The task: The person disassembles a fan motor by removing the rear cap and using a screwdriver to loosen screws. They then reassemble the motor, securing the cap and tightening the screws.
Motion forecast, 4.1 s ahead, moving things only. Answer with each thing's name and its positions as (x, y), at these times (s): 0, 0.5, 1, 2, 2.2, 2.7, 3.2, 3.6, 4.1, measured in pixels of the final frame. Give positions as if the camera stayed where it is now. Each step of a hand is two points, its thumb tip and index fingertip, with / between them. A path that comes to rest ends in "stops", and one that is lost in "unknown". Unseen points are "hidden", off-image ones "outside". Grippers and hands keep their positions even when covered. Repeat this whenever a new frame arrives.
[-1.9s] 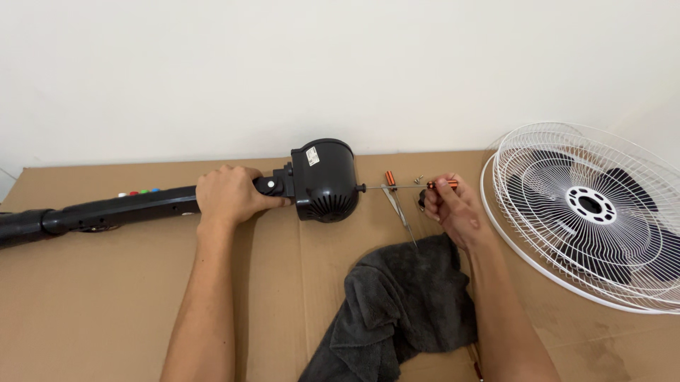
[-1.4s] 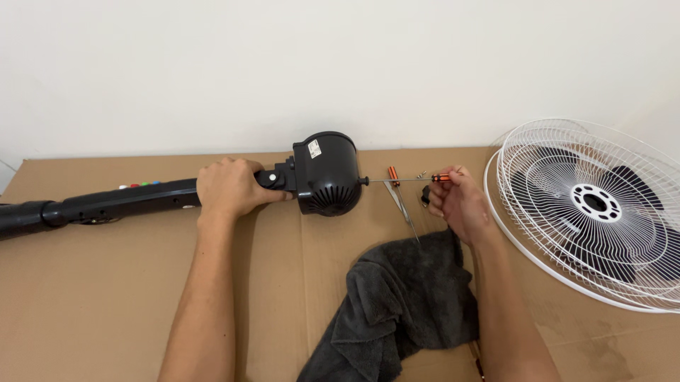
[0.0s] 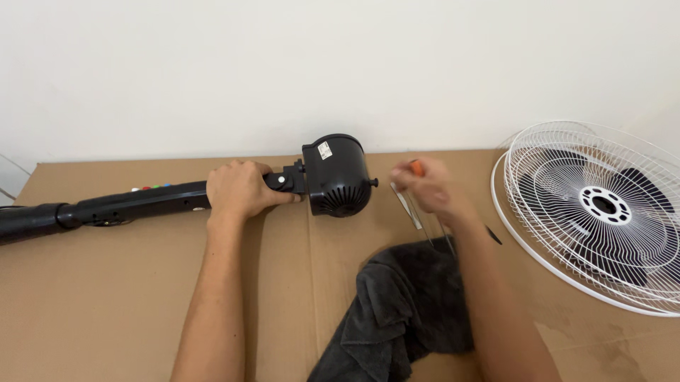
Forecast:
orange-handled screwdriver: (429, 197) (398, 196) (401, 197) (393, 196) (393, 194) (392, 191) (398, 191) (412, 196) (386, 203)
left hand: (297, 204)/(268, 182) (296, 204)/(270, 181) (296, 204)/(265, 186) (298, 203)/(272, 178) (297, 206)/(273, 180) (306, 211)/(282, 185) (303, 210)/(279, 187) (306, 196)/(268, 180) (311, 188)/(271, 169)
right hand: (400, 174)/(398, 178) (377, 181)/(375, 184) (376, 178)/(378, 184) (372, 180)/(371, 186) (379, 178)/(380, 188) (378, 165)/(382, 181) (386, 167)/(383, 184) (380, 163)/(383, 166) (349, 207)/(363, 157)

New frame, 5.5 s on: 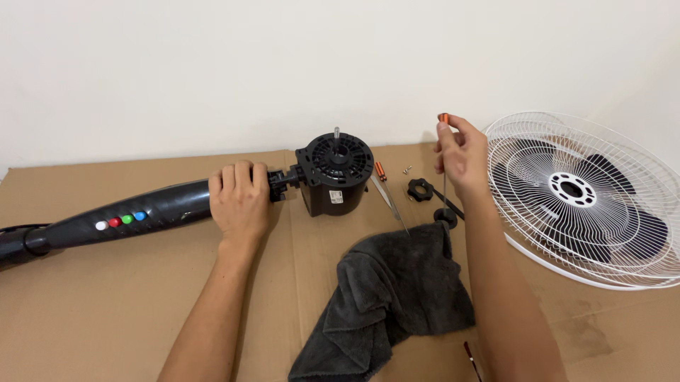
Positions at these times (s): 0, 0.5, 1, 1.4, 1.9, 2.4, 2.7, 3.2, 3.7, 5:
black fan stand with motor head: (183, 205) (182, 204) (184, 205) (182, 205) (182, 204) (178, 213) (178, 214) (179, 217) (177, 219) (183, 215)
orange-handled screwdriver: (444, 157) (412, 181) (426, 189) (416, 182) stops
left hand: (255, 181)/(259, 172) (256, 184)/(259, 172) (255, 181)/(259, 171) (253, 183)/(258, 173) (271, 207)/(263, 173) (283, 200)/(268, 184) (285, 195)/(269, 175) (282, 202)/(272, 180) (280, 203)/(270, 184) (288, 226)/(281, 198)
right hand: (441, 128)/(438, 121) (404, 162)/(408, 162) (422, 171)/(432, 176) (414, 188)/(413, 186) (409, 182)/(412, 184) (367, 200)/(373, 162) (328, 224)/(374, 162) (330, 230)/(371, 166) (327, 231)/(369, 166) (329, 225)/(373, 165)

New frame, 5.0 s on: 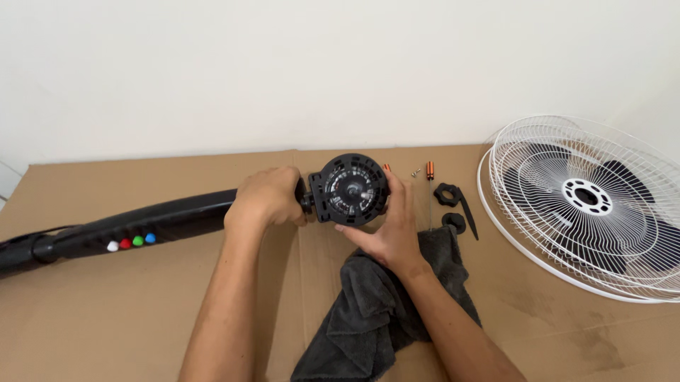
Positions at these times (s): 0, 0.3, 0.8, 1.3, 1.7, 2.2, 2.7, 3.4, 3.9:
black fan stand with motor head: (192, 215) (191, 215) (192, 217) (189, 217) (186, 219) (185, 218) (183, 217) stops
left hand: (297, 228)/(291, 199) (306, 213)/(299, 177) (312, 222)/(303, 174) (320, 235)/(314, 173) (339, 171)/(310, 182) (339, 179)/(314, 184) (337, 170)/(315, 164) (336, 165)/(316, 171) (333, 160)/(310, 190)
right hand: (339, 228)/(386, 167) (340, 227)/(386, 167) (338, 228)/(385, 168) (340, 229)/(383, 169) (341, 233)/(378, 172) (388, 199)/(396, 163) (385, 170)/(383, 164) (346, 180)/(346, 175) (341, 174)/(341, 169)

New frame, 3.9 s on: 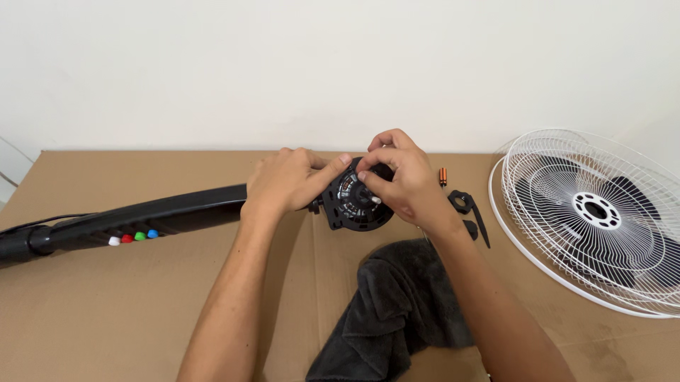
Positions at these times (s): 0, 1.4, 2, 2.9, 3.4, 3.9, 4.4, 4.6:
orange and black screwdriver: (426, 173) (426, 173) (456, 109) (402, 140) (399, 145) (394, 147) (383, 157) (382, 160)
right hand: (359, 174)/(359, 170) (419, 154)/(424, 148) (434, 134)/(429, 131) (387, 157)/(381, 150) (389, 157)/(385, 150) (387, 159)/(383, 151) (381, 163)/(379, 154) (381, 164)/(378, 157)

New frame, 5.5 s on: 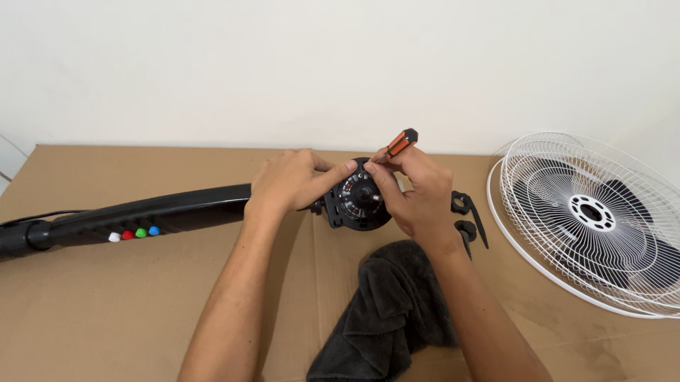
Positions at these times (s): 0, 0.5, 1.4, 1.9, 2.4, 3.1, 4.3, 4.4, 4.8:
orange and black screwdriver: (388, 155) (396, 156) (403, 155) (398, 158) (408, 151) (396, 145) (404, 167) (404, 163) (380, 161)
right hand: (371, 165)/(375, 159) (370, 164)/(375, 159) (373, 166)/(377, 169) (367, 168)/(372, 166) (372, 168)/(368, 162) (368, 161)/(377, 168) (373, 176)/(377, 174) (372, 172)/(379, 173) (360, 168)/(374, 171)

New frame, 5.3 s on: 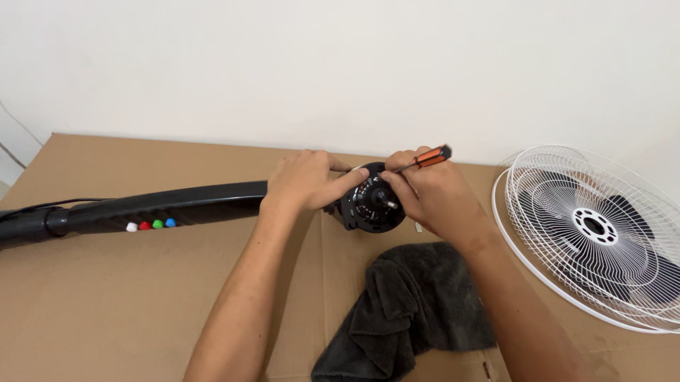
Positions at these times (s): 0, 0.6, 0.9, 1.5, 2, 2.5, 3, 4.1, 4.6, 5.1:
orange and black screwdriver: (413, 163) (414, 169) (418, 164) (431, 172) (426, 178) (418, 167) (513, 189) (443, 169) (438, 168) (407, 176)
right hand: (386, 179)/(390, 175) (382, 178)/(393, 177) (380, 173)/(392, 176) (387, 180)/(394, 179) (385, 181)/(395, 182) (378, 176)/(400, 184) (474, 173)/(450, 163) (412, 172)/(409, 164) (411, 172)/(407, 166) (393, 172)/(391, 169)

